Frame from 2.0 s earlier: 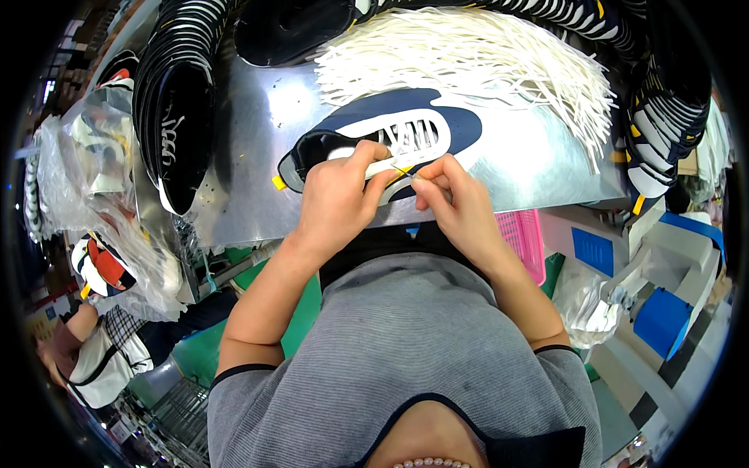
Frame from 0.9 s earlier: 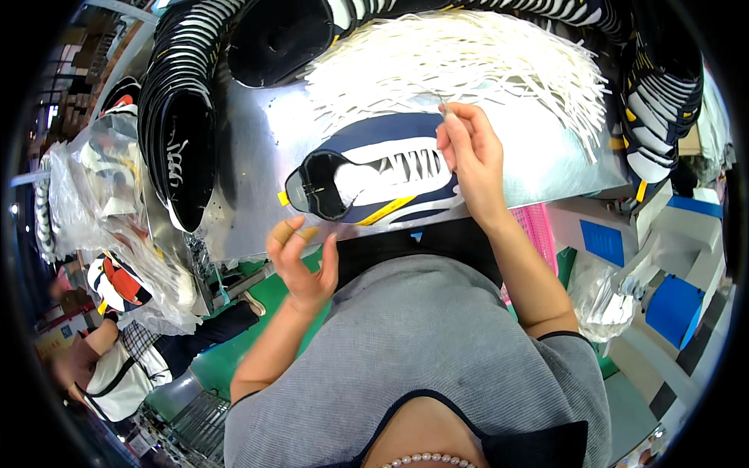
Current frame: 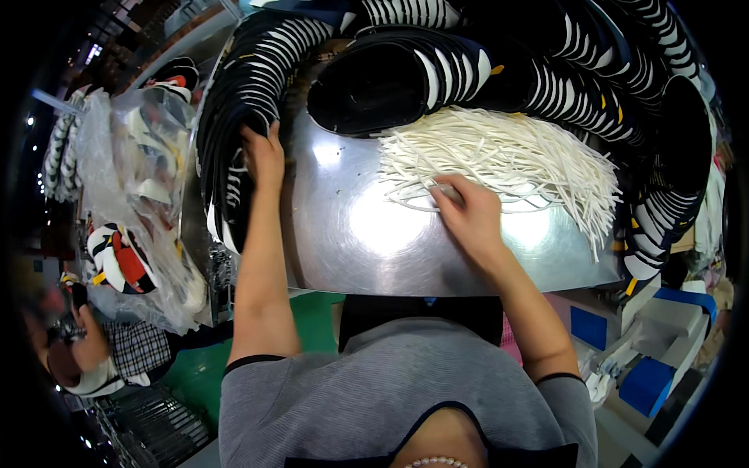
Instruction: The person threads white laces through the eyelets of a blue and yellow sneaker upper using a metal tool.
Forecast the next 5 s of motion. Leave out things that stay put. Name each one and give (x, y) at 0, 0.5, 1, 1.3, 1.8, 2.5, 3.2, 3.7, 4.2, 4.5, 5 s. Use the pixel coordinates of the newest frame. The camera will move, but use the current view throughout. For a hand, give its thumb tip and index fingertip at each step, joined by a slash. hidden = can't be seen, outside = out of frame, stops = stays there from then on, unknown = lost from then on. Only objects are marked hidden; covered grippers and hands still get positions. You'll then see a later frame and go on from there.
navy and yellow sneaker upper, fully laced: (234, 181) (269, 202) stops
navy and yellow sneaker upper: (369, 88) (369, 88) (419, 196) (434, 212) (410, 223) (418, 222) (409, 260) (413, 224) (427, 211) (437, 203) (439, 218)
white shoelace: hidden hidden (586, 317) (528, 292) (451, 259) (462, 261) (452, 284) (442, 269) (442, 269) (461, 238) (482, 279)
metal lacing hook tool: (448, 191) (471, 139) (529, 220) (559, 279) (473, 231) (477, 240) (495, 226) (507, 217) (495, 248) (484, 254) (515, 320)
left hand: (278, 123)/(249, 127) (339, 108)/(306, 97) (479, 269)/(491, 258) (442, 225)/(439, 202) (435, 201)/(430, 218) (449, 227)/(452, 220) (457, 253)/(461, 237) (434, 240)/(432, 223) (433, 248)/(435, 235) (436, 239)/(438, 224) (437, 245)/(439, 227)
right hand: (433, 189)/(438, 177) (454, 138)/(455, 134) (705, 341)/(701, 344) (554, 312)/(545, 315) (456, 228)/(450, 228) (459, 241)/(460, 241) (467, 237)/(473, 231) (477, 224)/(489, 208) (477, 242)/(472, 246) (459, 260)/(457, 266) (496, 322)/(495, 314)

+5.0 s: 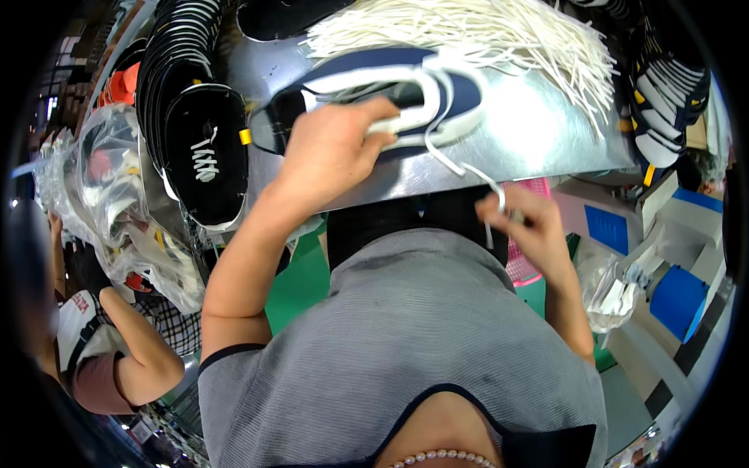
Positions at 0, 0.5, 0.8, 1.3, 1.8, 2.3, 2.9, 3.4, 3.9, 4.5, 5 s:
navy and yellow sneaker upper: (374, 99) (384, 120) (385, 116) (388, 109) (369, 113) (370, 118) (386, 122) (447, 117) (445, 99) (435, 94) (434, 90)
white shoelace: (459, 167) (417, 113) (416, 107) (410, 106) (440, 137) (423, 168) (433, 167) (334, 100) (443, 99) (456, 102) (321, 69)
metal lacing hook tool: (510, 213) (445, 81) (443, 84) (442, 136) (498, 181) (492, 95) (496, 103) (546, 120) (525, 104) (514, 105) (501, 73)
left hand: (384, 132)/(381, 112) (412, 129)/(397, 121) (413, 117)/(393, 125) (405, 130)/(396, 116) (383, 151)/(387, 134) (422, 144)/(413, 153) (405, 129)/(403, 126) (153, 103)/(151, 102) (390, 80)/(384, 73) (425, 88)/(420, 85) (135, 75)/(136, 68)
right hand: (486, 217)/(483, 207) (411, 84)/(407, 76) (430, 94)/(437, 89) (436, 137)/(442, 135) (484, 177)/(489, 160) (453, 105)/(478, 81) (463, 106)/(478, 95) (523, 116)/(528, 106) (509, 100)/(526, 94) (492, 104)/(499, 94) (497, 78)/(502, 69)

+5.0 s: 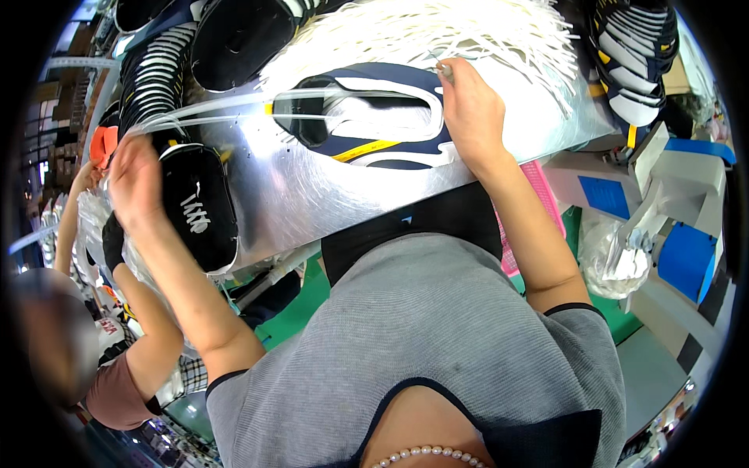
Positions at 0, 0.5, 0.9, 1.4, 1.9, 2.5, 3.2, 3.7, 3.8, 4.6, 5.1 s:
navy and yellow sneaker upper: (369, 115) (407, 114) (407, 114) (373, 119) (381, 121) (384, 130) (381, 135) (389, 137) (387, 138) (366, 139) (370, 148)
white shoelace: (281, 108) (445, 152) (437, 130) (425, 152) (426, 151) (428, 154) (358, 121) (413, 134) stops
metal lacing hook tool: (446, 71) (511, 55) (464, 90) (433, 109) (447, 118) (456, 84) (432, 78) (435, 166) (431, 172) (411, 155) (411, 156)
left hand: (116, 153)/(115, 146) (380, 132)/(375, 124) (390, 113)/(379, 97) (401, 113)/(393, 114) (397, 120)/(388, 112) (399, 134)/(402, 137) (251, 184)/(241, 173) (399, 160)/(382, 147) (401, 162)/(383, 148) (406, 179)/(394, 170) (394, 186)/(386, 183)
right hand: (443, 77)/(446, 67) (488, 59)/(472, 57) (434, 97)/(431, 94) (414, 117)/(425, 92) (434, 120)/(439, 123) (442, 99)/(436, 95) (428, 86)/(434, 73) (438, 170)/(437, 155) (433, 177)/(434, 164) (406, 160)/(417, 151) (408, 164)/(400, 149)

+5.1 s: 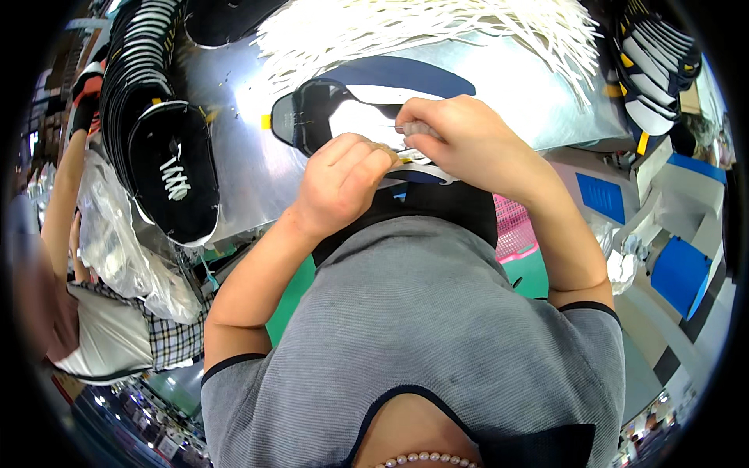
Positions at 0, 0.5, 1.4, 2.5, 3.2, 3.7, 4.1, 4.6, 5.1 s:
navy and yellow sneaker upper: (374, 113) (378, 125) (387, 120) (379, 102) (369, 85) (363, 86) (372, 85) (368, 93) (353, 97)
white shoelace: (412, 158) (425, 136) hidden (417, 97) (420, 127) (417, 78) (415, 72) (411, 85) (395, 137)
metal lacing hook tool: (415, 129) (434, 85) hidden (475, 110) (454, 163) (463, 59) (460, 128) (426, 118) (391, 112)
left hand: (394, 160)/(388, 156) (408, 142)/(362, 79) (394, 132)/(391, 97) (407, 136)/(392, 114) (393, 112)/(391, 87) (408, 116)/(380, 98) (411, 116)/(385, 103) (411, 136)/(398, 122) (383, 138)/(382, 130)
right hand: (412, 136)/(404, 120) (405, 93)/(404, 75) (416, 127)/(424, 115) (441, 119)/(455, 103) (427, 177)/(424, 172) (435, 53)/(437, 47) (448, 128)/(457, 122) (415, 122)/(425, 118) (409, 123)/(396, 105)

